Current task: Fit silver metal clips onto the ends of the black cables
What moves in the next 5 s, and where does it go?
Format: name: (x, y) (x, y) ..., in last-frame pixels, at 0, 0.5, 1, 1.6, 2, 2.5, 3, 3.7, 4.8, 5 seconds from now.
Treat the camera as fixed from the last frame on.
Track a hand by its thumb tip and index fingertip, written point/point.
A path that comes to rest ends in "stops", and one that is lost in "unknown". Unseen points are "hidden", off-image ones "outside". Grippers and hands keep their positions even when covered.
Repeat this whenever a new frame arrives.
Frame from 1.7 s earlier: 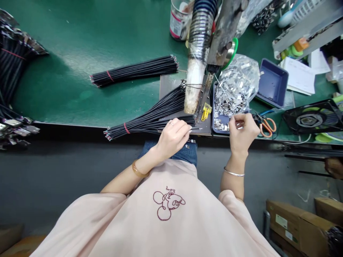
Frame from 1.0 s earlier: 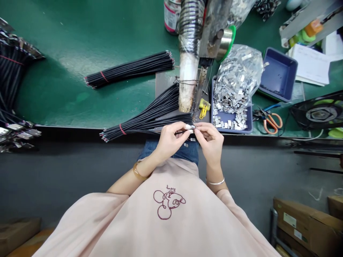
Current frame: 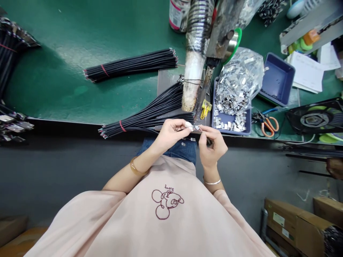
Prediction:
silver metal clip: (196, 128) (195, 124) (196, 121) (196, 123) (196, 125) (196, 136) (197, 129) (195, 121) (197, 126) (198, 134)
thin metal pick: hidden (197, 130) hidden hidden hidden (198, 131) (202, 124) hidden (200, 118) (228, 125)
left hand: (196, 129)/(192, 131) (194, 126)/(193, 128) (192, 124)/(192, 126) (191, 126)/(193, 128) (194, 129)/(192, 132) (192, 137)/(190, 142) (193, 131)/(192, 135) (192, 124)/(188, 128) (193, 128)/(190, 131) (192, 135)/(192, 139)
right hand: (201, 135)/(200, 135) (197, 134)/(197, 135) (198, 129)/(197, 131) (197, 131)/(197, 133) (198, 132)/(198, 131) (200, 129)/(202, 131) (203, 130)/(203, 132) (197, 126)/(196, 127) (203, 130)/(203, 131) (237, 139)/(233, 141)

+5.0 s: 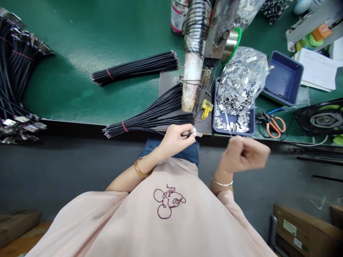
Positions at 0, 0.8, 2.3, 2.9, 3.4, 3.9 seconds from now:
silver metal clip: hidden hidden (211, 124) (194, 127) stops
left hand: (193, 136)/(192, 139) (181, 121)/(183, 120) (193, 132)/(194, 136) (192, 131)/(192, 134) (192, 132)/(192, 137) (193, 130)/(191, 133)
right hand: (237, 139)/(233, 141) (230, 112)/(231, 115) (218, 125)/(216, 127) (196, 131)/(194, 130) (197, 132)/(194, 133) (200, 136)/(197, 135)

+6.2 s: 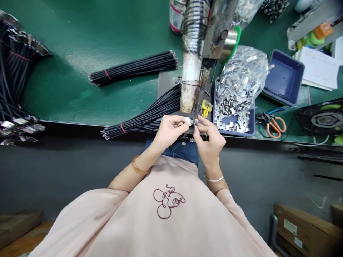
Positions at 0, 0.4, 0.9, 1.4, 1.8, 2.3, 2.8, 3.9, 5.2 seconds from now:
silver metal clip: (195, 121) (195, 122) (196, 123) (196, 122) (195, 124) (195, 127) (197, 132) (193, 129) (195, 122)
left hand: (194, 125)/(193, 127) (190, 127)/(190, 129) (190, 127)/(189, 131) (190, 126)/(189, 130) (190, 128)/(191, 131) (190, 130)/(191, 133) (194, 136)/(193, 138) (188, 133)/(195, 133) (194, 127)/(191, 129)

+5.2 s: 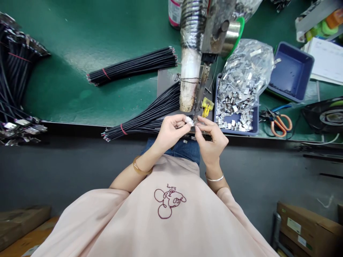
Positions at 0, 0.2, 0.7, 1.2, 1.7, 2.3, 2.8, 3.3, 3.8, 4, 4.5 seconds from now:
silver metal clip: (195, 121) (195, 122) (196, 123) (189, 143) hidden hidden hidden hidden hidden hidden hidden
silver metal clip: hidden hidden hidden hidden hidden (227, 122) (227, 126) (195, 127) (194, 129) (196, 125) (195, 126)
left hand: (194, 126)/(191, 128) (193, 126)/(191, 128) (193, 128)/(190, 131) (185, 145)/(189, 147) (181, 120)/(183, 121) (182, 127)/(185, 127) (190, 130)/(188, 136) (191, 132)/(192, 134) (192, 133)/(190, 139) (192, 132)/(191, 135) (193, 129)/(193, 132)
right hand: (198, 128)/(197, 131) (198, 130)/(199, 134) (199, 130)/(199, 133) (253, 127)/(255, 125) (231, 114)/(233, 116) (232, 119)/(230, 120) (229, 122)/(232, 126) (197, 130)/(195, 132) (196, 134)/(194, 135) (201, 133)/(197, 131) (200, 135)/(200, 136)

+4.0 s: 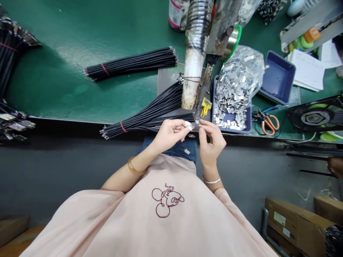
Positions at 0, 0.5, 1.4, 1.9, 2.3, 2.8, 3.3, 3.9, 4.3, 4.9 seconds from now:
silver metal clip: (197, 122) (196, 124) (196, 118) (196, 120) (197, 124) (196, 134) (193, 131) (196, 129) (194, 122) (196, 123)
thin metal pick: hidden (200, 129) (196, 124) (197, 124) (197, 123) (198, 122) (201, 121) (205, 121) hidden hidden
left hand: (193, 129)/(191, 132) (193, 126)/(194, 129) (192, 122)/(193, 124) (191, 122)/(191, 126) (192, 127)/(191, 131) (192, 132)/(187, 139) (192, 133)/(186, 140) (194, 127)/(191, 131) (194, 125)/(190, 126) (192, 126)/(191, 130)
right hand: (201, 130)/(197, 128) (200, 132)/(201, 133) (198, 128)/(197, 130) (197, 127)/(196, 127) (199, 130)/(199, 130) (199, 126)/(201, 128) (195, 131)/(194, 133) (206, 129)/(207, 127) (197, 127)/(198, 129) (199, 127)/(197, 127)

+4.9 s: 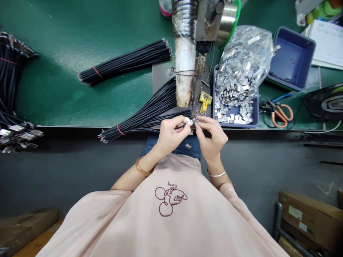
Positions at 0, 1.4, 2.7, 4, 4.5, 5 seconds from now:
silver metal clip: (195, 121) (193, 145) hidden hidden hidden hidden
silver metal clip: hidden hidden (195, 123) (195, 122) (193, 121) (194, 116)
left hand: (190, 124)/(189, 129) (188, 145)/(189, 149) (190, 128)/(191, 128) (192, 125)/(189, 128) (191, 123)/(190, 126) (190, 119)/(189, 123)
right hand: (198, 125)/(196, 126) (250, 121)/(253, 119) (201, 125)/(201, 127) (200, 129)/(200, 129) (196, 130)/(195, 131) (197, 124)/(194, 125)

